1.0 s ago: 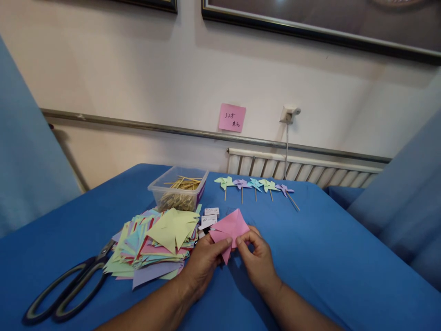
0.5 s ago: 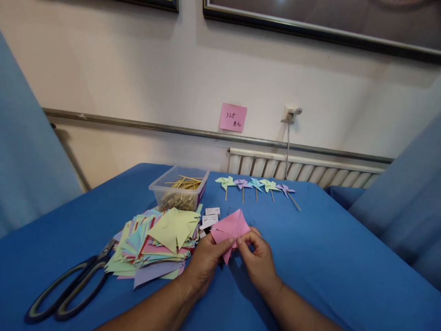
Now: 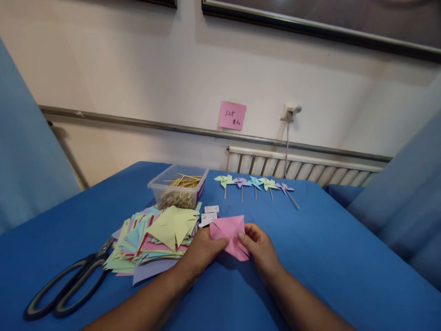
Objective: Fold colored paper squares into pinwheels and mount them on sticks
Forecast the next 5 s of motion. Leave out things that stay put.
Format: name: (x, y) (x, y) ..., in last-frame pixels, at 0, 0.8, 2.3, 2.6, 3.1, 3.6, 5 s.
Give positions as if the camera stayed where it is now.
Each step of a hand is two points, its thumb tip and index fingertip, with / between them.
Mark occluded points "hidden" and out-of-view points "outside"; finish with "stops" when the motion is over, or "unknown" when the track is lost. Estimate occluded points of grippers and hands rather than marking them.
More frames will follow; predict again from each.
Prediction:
pink paper pinwheel: (229, 235) (237, 235) (226, 228) (229, 230) (229, 231) (229, 232) (232, 253)
left hand: (231, 242)/(232, 237) (232, 238)/(235, 240) (226, 234)/(222, 241) (230, 237)/(224, 249) (230, 237)/(224, 252) (232, 238)/(225, 252) (230, 258)/(230, 262)
right hand: (239, 235)/(237, 228) (240, 233)/(234, 226) (231, 246)/(230, 249) (236, 239)/(239, 247) (237, 240)/(239, 248) (235, 241)/(240, 248) (234, 253)/(227, 244)

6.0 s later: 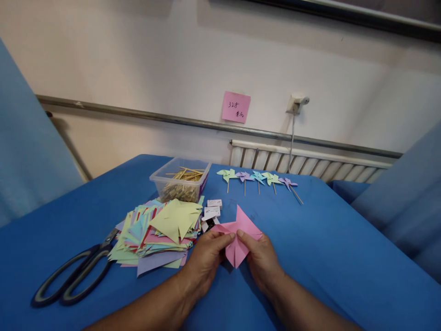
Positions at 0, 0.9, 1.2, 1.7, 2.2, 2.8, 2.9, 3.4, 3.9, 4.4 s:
pink paper pinwheel: (238, 234) (228, 225) (230, 229) (232, 230) (233, 229) (232, 229) (232, 229) (229, 232) (230, 254) (238, 235)
left hand: (237, 234)/(239, 235) (228, 227)/(228, 231) (233, 231)/(233, 233) (234, 231)/(234, 236) (234, 231)/(231, 241) (234, 231)/(231, 241) (234, 231)/(231, 241) (232, 234)/(228, 243) (231, 255)/(230, 254) (240, 237)/(241, 235)
right hand: (240, 231)/(235, 220) (237, 239)/(234, 241) (240, 234)/(241, 240) (240, 235)/(242, 241) (240, 235)/(243, 241) (239, 235)/(242, 241) (239, 234)/(242, 241) (242, 231)/(245, 227) (232, 248)/(237, 250) (240, 231)/(242, 237)

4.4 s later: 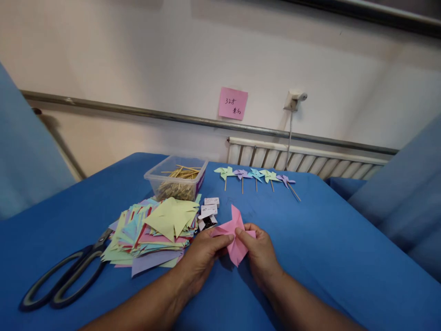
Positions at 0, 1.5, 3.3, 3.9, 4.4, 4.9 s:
pink paper pinwheel: (235, 234) (226, 228) (225, 221) (227, 221) (228, 219) (229, 225)
left hand: (236, 236)/(238, 233) (226, 231)/(223, 236) (226, 223)/(226, 221) stops

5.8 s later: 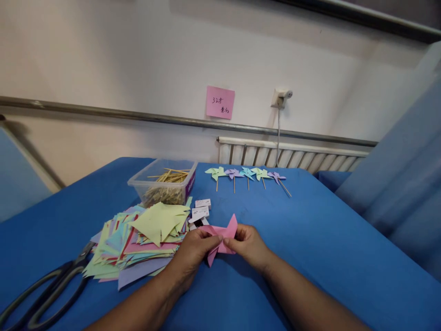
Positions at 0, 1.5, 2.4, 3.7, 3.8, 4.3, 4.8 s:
pink paper pinwheel: (223, 238) (187, 205) (188, 207) (190, 208) (189, 208) (196, 213) (210, 225)
left hand: (225, 237)/(229, 236) (188, 209)/(184, 209) (186, 209)/(187, 210) (188, 210)/(188, 209) (188, 210)/(187, 208) (195, 214)/(193, 218) (210, 224)/(204, 233)
right hand: (222, 241)/(221, 239) (221, 238)/(218, 239) (199, 229)/(192, 223) (189, 241)/(184, 232) (188, 241)/(184, 232) (199, 246)/(193, 243) (215, 256)/(212, 258)

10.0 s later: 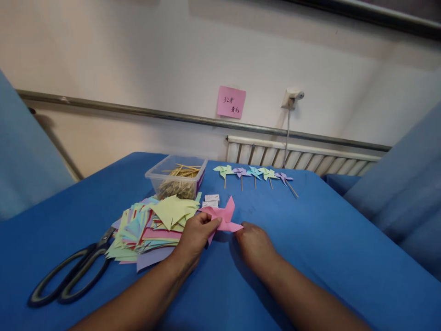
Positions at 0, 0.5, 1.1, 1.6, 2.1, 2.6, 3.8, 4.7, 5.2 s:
pink paper pinwheel: (223, 218) (222, 217) (225, 218) (226, 221) (227, 221) (226, 220) (227, 221) (229, 221) (233, 223)
left hand: (223, 219)/(213, 227) (222, 217)/(213, 226) (226, 222)/(217, 229) (231, 224)/(223, 231) (231, 223)/(221, 232) (231, 224)/(221, 231) (231, 224)/(225, 231) (232, 224)/(227, 229) (234, 226)/(231, 228)
right hand: (245, 240)/(239, 242) (247, 224)/(243, 222) (233, 233)/(228, 234) (233, 230)/(231, 232) (234, 229)/(233, 234) (235, 229)/(232, 232) (234, 230)/(232, 231) (233, 228)/(236, 230) (231, 228)/(234, 224)

